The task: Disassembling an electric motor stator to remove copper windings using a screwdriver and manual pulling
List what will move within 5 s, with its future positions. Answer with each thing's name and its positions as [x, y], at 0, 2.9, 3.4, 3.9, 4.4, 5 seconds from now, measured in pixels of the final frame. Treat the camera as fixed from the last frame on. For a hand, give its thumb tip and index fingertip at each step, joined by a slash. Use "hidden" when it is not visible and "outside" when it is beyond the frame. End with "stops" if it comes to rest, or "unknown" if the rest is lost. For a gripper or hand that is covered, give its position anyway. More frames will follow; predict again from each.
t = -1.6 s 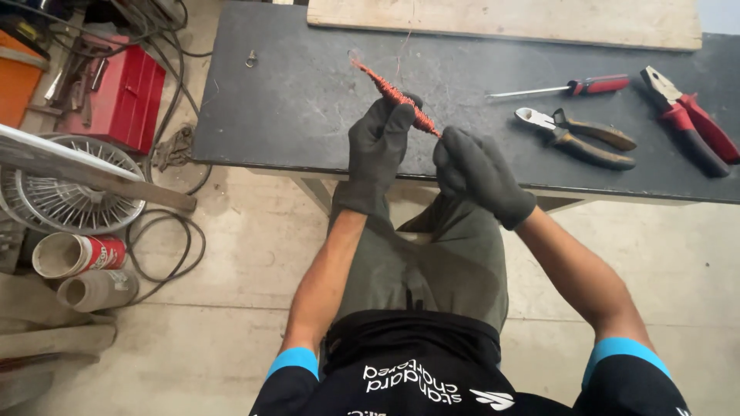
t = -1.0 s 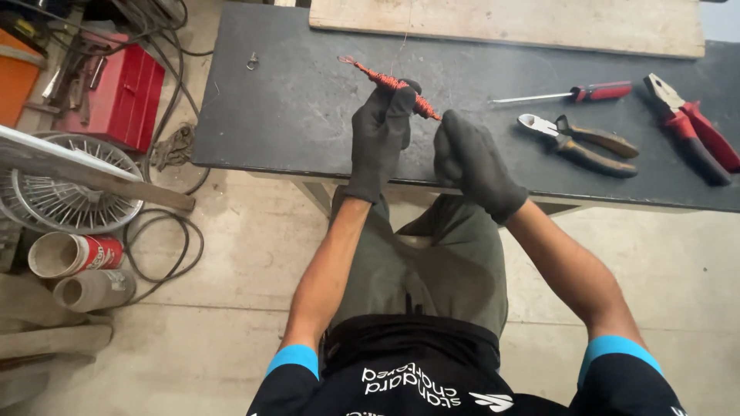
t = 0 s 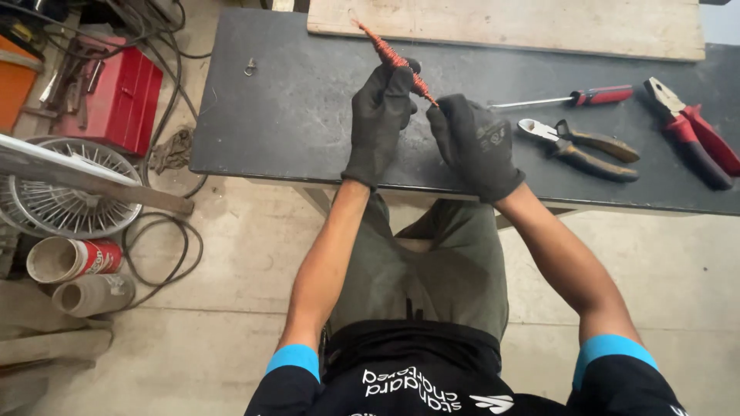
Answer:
copper wire bundle: [398, 62] [510, 32] [567, 164] [506, 234] [461, 189] [560, 296]
motor stator: hidden outside [407, 55] [397, 129] [392, 120] [390, 121]
left hand: [406, 68]/[419, 69] outside [439, 21]/[409, 2] [435, 109]/[405, 78] [423, 94]/[404, 83] [423, 88]/[365, 110]
right hand: [436, 112]/[439, 112] [497, 10]/[495, 30] [532, 157]/[522, 142] [489, 233]/[487, 213] [452, 195]/[447, 177] [527, 296]/[515, 276]

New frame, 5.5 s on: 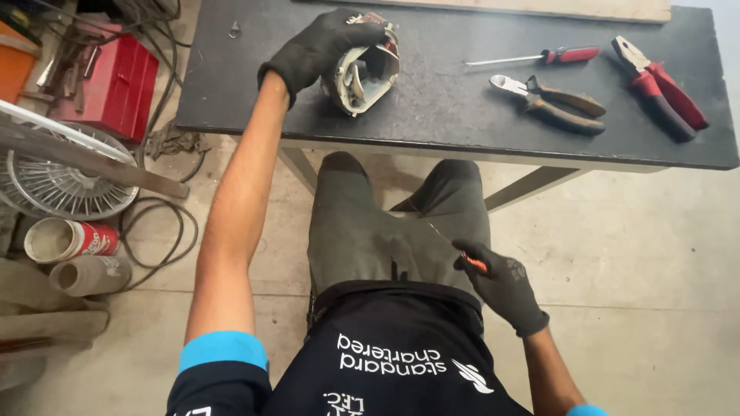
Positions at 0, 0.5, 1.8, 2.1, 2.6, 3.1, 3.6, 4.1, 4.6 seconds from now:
copper wire bundle: [476, 265] [440, 126] [375, 107] [412, 109] [429, 74] [420, 60] [376, 101] [380, 103] [410, 92]
left hand: [387, 33]/[387, 48] [389, 38]/[388, 55] [391, 39]/[373, 48] [391, 36]/[352, 44] [395, 40]/[353, 64] [395, 38]/[358, 63] [387, 35]/[369, 34] [383, 32]/[351, 44] [381, 25]/[331, 47]
right hand: [465, 261]/[456, 243] [416, 125]/[424, 117] [364, 125]/[347, 107] [401, 112]/[397, 97] [402, 73]/[402, 54] [405, 65]/[411, 68] [370, 109]/[374, 87] [374, 109]/[370, 89] [392, 87]/[397, 74]

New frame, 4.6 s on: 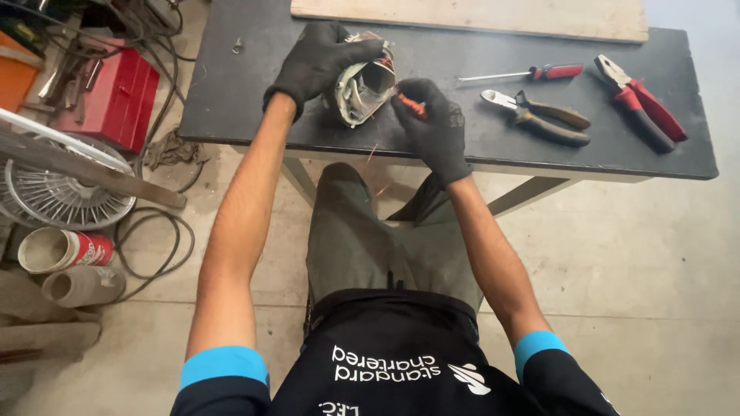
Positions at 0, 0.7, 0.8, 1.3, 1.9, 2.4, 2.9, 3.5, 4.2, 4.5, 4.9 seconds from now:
copper wire bundle: [413, 105] [411, 80] [412, 93] [411, 98] [388, 122] [381, 114] [377, 101] [378, 104] [374, 96] [378, 103] [412, 88]
left hand: [387, 43]/[339, 62] [393, 54]/[366, 73] [395, 55]/[362, 74] [388, 47]/[386, 66] [392, 53]/[384, 60] [385, 46]/[387, 60] [390, 50]/[391, 70] [394, 56]/[394, 70] [391, 53]/[394, 71] [385, 46]/[363, 61] [392, 52]/[350, 70]
right hand: [396, 101]/[400, 89] [393, 75]/[400, 69] [401, 83]/[407, 77] [403, 103]/[405, 92] [390, 127]/[388, 110] [390, 121]/[384, 99] [378, 108]/[377, 87] [374, 106]/[377, 91] [370, 100]/[365, 80] [366, 102]/[365, 77] [394, 85]/[400, 68]

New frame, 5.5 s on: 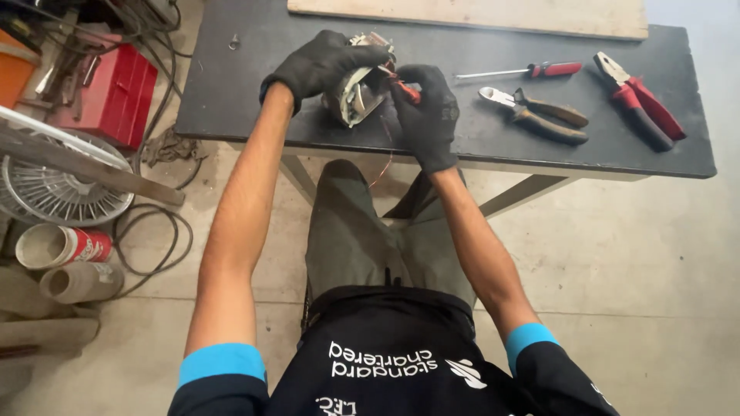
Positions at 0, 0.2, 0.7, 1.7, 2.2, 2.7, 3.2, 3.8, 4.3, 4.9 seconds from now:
copper wire bundle: [408, 91] [413, 108] [384, 107] [399, 89] [390, 67] [408, 70] [395, 102] [381, 95] [398, 123] [405, 88]
left hand: [389, 51]/[357, 72] [388, 46]/[353, 67] [387, 51]/[385, 67] [392, 49]/[342, 67] [380, 43]/[365, 66] [389, 53]/[365, 74] [384, 45]/[365, 51] [384, 49]/[389, 67] [386, 46]/[341, 67] [381, 43]/[383, 62]
right hand: [395, 79]/[403, 75] [403, 102]/[410, 96] [371, 101]/[382, 98] [381, 83]/[388, 62] [375, 75]/[385, 55] [387, 75]/[398, 74] [378, 101]/[391, 93] [370, 96]/[374, 81] [387, 130]/[389, 118] [388, 84]/[391, 66]

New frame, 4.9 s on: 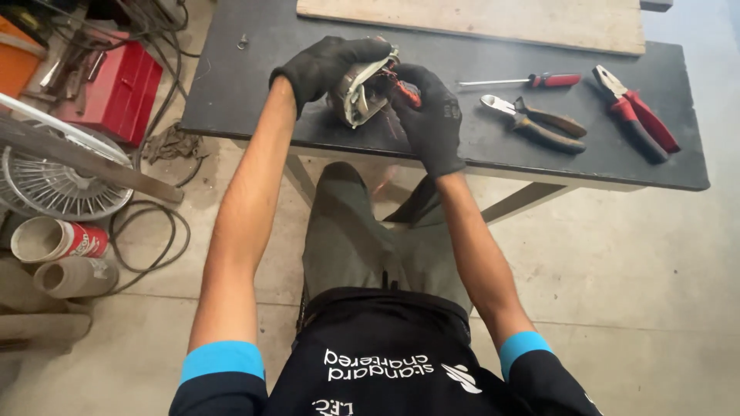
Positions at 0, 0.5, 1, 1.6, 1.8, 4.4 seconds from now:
copper wire bundle: [408, 92] [417, 114] [430, 157] [593, 274] hidden hidden
left hand: [387, 47]/[388, 67] [380, 43]/[386, 59] [385, 50]/[378, 73] [379, 47]/[371, 36] [401, 77]/[374, 43] [610, 405]/[651, 316]
right hand: [392, 88]/[396, 71] [408, 110]/[411, 104] [419, 152]/[420, 139] [571, 273]/[568, 275] [682, 364]/[679, 361] [714, 363]/[703, 352]

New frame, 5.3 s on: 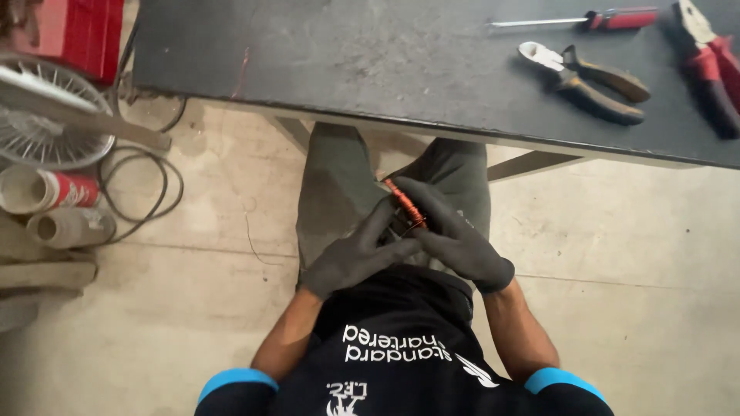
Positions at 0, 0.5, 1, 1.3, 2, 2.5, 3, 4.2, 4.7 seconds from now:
copper wire bundle: [406, 203] [384, 204] [379, 215] [380, 215] [374, 209] [377, 205] [379, 211] [382, 218] [376, 215]
left hand: [419, 247]/[406, 188] [398, 218]/[400, 218] [390, 227]/[392, 228] [391, 232]/[394, 230] [378, 225]/[395, 219] [378, 218]/[381, 223] [380, 229]/[386, 220] [392, 240]/[398, 238] [390, 237]/[400, 226]
right hand: [416, 230]/[400, 177] [403, 241]/[404, 245] [405, 263]/[401, 249] [423, 249]/[434, 278] [415, 259]/[413, 270] [415, 244]/[430, 269] [416, 252]/[433, 276] [415, 245]/[420, 278] [417, 241]/[425, 271]

